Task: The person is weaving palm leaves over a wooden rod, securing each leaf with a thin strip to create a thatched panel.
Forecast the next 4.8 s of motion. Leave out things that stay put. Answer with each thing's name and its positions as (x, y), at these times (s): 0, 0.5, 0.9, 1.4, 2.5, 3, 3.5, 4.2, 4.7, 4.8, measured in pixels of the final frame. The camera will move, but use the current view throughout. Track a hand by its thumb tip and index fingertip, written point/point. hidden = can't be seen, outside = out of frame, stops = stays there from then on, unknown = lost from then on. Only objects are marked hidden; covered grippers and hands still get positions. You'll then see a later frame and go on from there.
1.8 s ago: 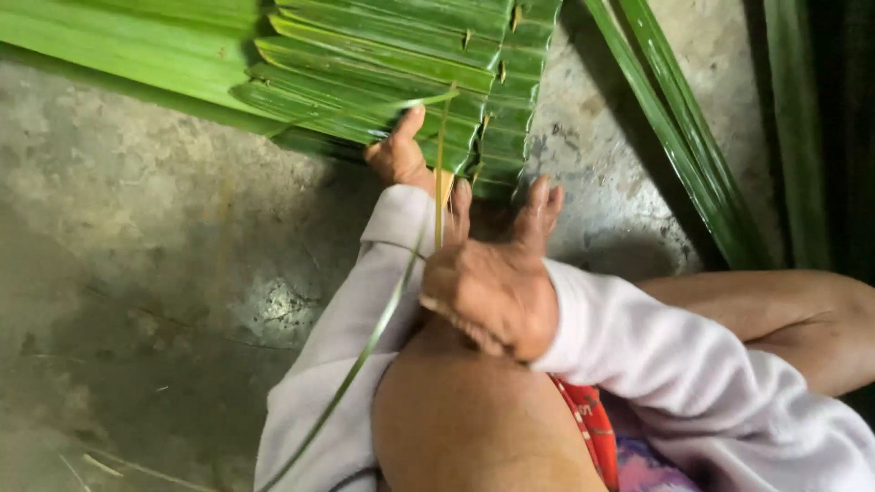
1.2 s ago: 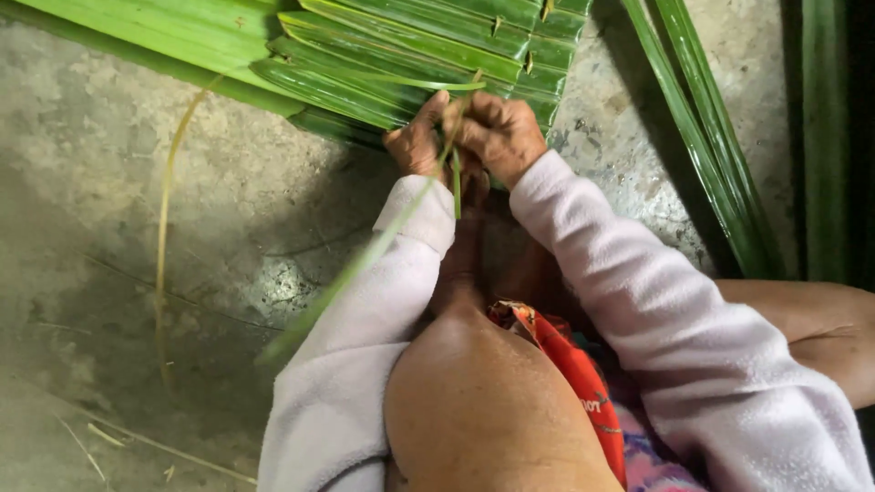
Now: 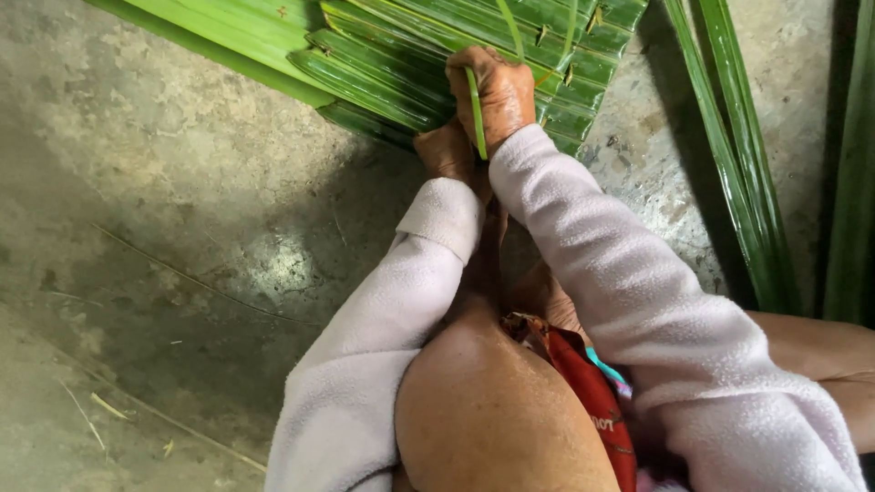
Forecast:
thin green and yellow stitching strip: (476, 109) (450, 115) (463, 120) (483, 178) (469, 183) (352, 179) (389, 157) (473, 169) (485, 136) (496, 101)
left hand: (463, 107)/(465, 113) (465, 100)/(463, 106) (471, 89)/(453, 99) (472, 89)/(437, 102) (454, 72)/(466, 97) (486, 68)/(431, 82) (474, 80)/(480, 100) (466, 82)/(460, 83) (476, 69)/(446, 79) (477, 65)/(466, 88)
right hand: (458, 77)/(449, 69) (444, 111)/(460, 68) (500, 143)/(483, 113) (481, 156)/(486, 147) (491, 164)/(492, 138) (562, 199)/(563, 205) (491, 158)/(487, 143) (512, 192)/(495, 138) (485, 213)/(484, 224) (484, 210)/(497, 192)

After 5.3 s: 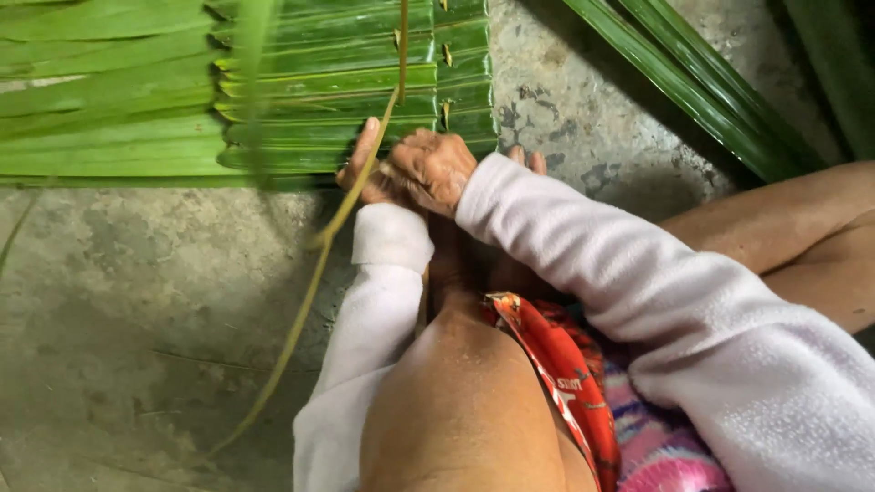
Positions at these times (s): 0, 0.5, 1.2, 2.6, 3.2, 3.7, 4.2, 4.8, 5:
thin green and yellow stitching strip: (349, 202) (407, 225) (403, 237) (401, 254) (395, 291) (325, 249) (365, 229) (354, 238) (344, 262)
left hand: (366, 122)/(366, 145) (366, 128)/(388, 141) (372, 126)/(375, 140) (369, 132)/(391, 146) (379, 110)/(357, 143) (390, 104)/(373, 129) (383, 118)/(382, 135) (384, 102)/(371, 122) (383, 113)/(371, 130)
right hand: (388, 181)/(402, 179) (393, 213)/(378, 180) (388, 198)/(380, 175) (387, 216)/(380, 188) (483, 187)/(492, 178) (394, 227)/(407, 228) (395, 227)/(396, 217) (384, 243)/(395, 259) (383, 275)/(389, 268)

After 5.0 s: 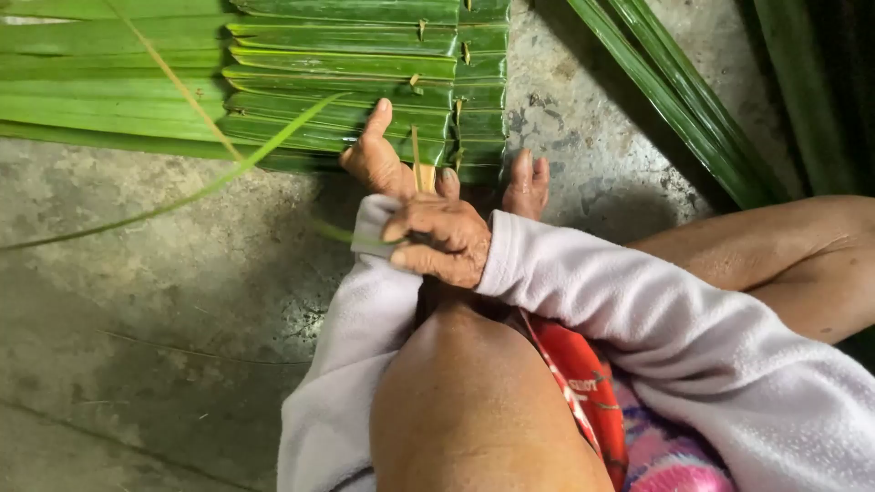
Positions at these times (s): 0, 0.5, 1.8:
thin green and yellow stitching strip: (349, 236) (356, 192) (334, 210)
right hand: (390, 254)/(394, 248) (394, 190)/(407, 224) (383, 235)/(385, 246)

